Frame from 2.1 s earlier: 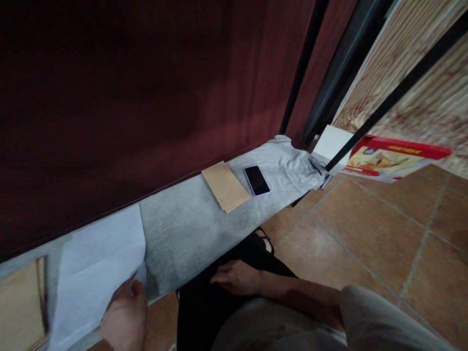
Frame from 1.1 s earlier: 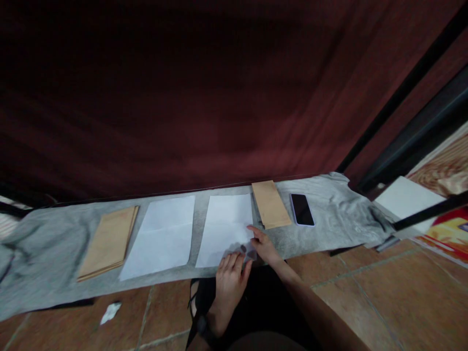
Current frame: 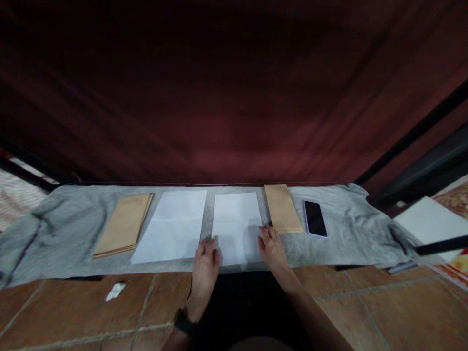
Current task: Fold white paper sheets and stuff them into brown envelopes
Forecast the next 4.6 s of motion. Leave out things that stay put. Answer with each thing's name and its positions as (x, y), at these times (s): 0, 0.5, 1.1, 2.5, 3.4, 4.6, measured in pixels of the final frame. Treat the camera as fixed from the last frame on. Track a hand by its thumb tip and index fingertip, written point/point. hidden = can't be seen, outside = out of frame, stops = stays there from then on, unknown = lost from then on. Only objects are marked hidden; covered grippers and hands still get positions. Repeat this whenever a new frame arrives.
left hand: (214, 251)/(216, 239) (236, 238)/(236, 224) (227, 236)/(222, 221) (235, 226)/(233, 213) unknown
right hand: (261, 238)/(258, 228) (241, 236)/(239, 224) (254, 242)/(257, 227) (244, 219)/(245, 207) (255, 228)/(259, 215) (268, 253)/(251, 237)

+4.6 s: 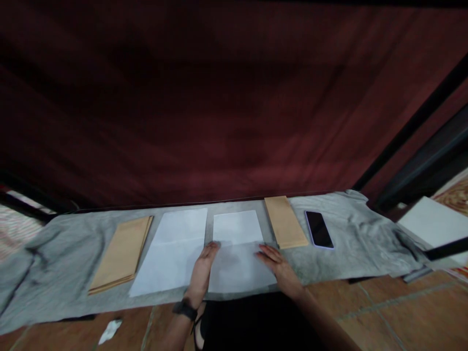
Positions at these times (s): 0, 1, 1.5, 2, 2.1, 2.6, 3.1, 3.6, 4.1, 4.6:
left hand: (209, 259)/(221, 248) (245, 270)/(244, 253) (249, 241)/(247, 229) (233, 224)/(227, 216) (239, 223)/(234, 214) (259, 237)/(259, 225) (241, 276)/(240, 256) (240, 284)/(240, 265) (228, 287)/(229, 267) (221, 294)/(231, 282)
right hand: (275, 271)/(256, 254) (275, 270)/(257, 252) (273, 278)/(256, 260) (270, 278)/(256, 260) (269, 277)/(256, 260) (267, 278)/(256, 261) (272, 275)/(256, 259) (239, 268)/(234, 253) (257, 271)/(253, 252) (272, 282)/(259, 272)

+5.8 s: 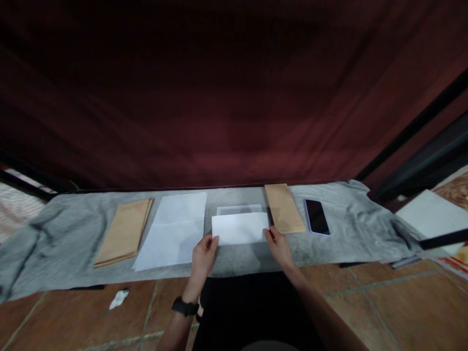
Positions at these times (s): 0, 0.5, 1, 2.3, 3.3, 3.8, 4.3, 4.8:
left hand: (217, 237)/(217, 245) (217, 228)/(216, 231) (219, 224)/(216, 226) (240, 221)/(239, 212) (233, 220)/(228, 210) (234, 222)/(229, 210) (232, 228)/(224, 217) (229, 235)/(219, 224)
right hand: (266, 231)/(264, 235) (263, 225)/(264, 219) (262, 222)/(264, 214) (245, 229)/(244, 217) (244, 219)/(247, 208) (248, 220)/(254, 209) stops

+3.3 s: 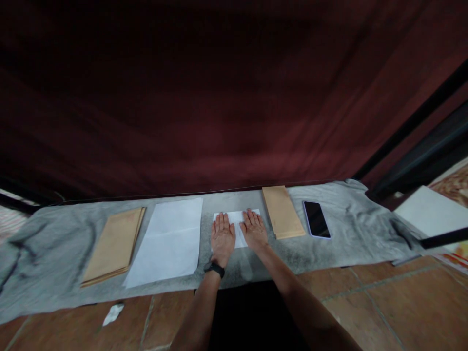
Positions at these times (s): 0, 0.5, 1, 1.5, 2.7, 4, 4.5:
left hand: (230, 227)/(225, 215) (232, 229)/(226, 216) (229, 236)/(221, 224) (227, 243)/(216, 231) (243, 226)/(237, 215) (234, 238)/(226, 225) (234, 238)/(225, 226)
right hand: (242, 224)/(244, 213) (246, 226)/(252, 213) (246, 226)/(252, 213) (246, 228)/(249, 216) (252, 248)/(252, 232) (243, 224)/(246, 212) (252, 232)/(257, 219)

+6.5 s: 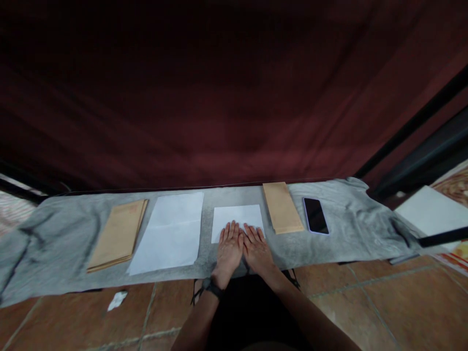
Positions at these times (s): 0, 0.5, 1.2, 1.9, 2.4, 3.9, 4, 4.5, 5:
left hand: (239, 238)/(239, 226) (242, 219)/(241, 208) (232, 221)/(227, 209) (229, 222)/(223, 211) (226, 231)/(216, 221) (220, 237)/(220, 235) (222, 236)/(223, 237) (222, 234)/(219, 228) unknown
right hand: (242, 245)/(240, 232) (241, 244)/(239, 231) (241, 235)/(240, 224) (243, 223)/(248, 210) (249, 232)/(254, 217) (258, 249)/(262, 233) (254, 250)/(256, 232) (257, 227)/(248, 218) (259, 249)/(248, 252)

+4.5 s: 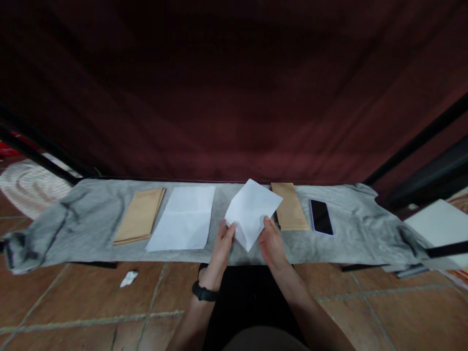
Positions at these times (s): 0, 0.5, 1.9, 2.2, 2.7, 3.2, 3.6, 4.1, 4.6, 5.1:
white paper sheet: (252, 212) hidden (245, 224) stops
right hand: (264, 219)/(256, 210) (264, 241)/(254, 243) (251, 248)/(249, 232) (256, 248)/(256, 231) (261, 247)/(263, 230) (261, 247)/(263, 230) (262, 246)/(263, 230) (263, 236)/(259, 228) (245, 226)/(243, 214) (252, 221)/(252, 210)

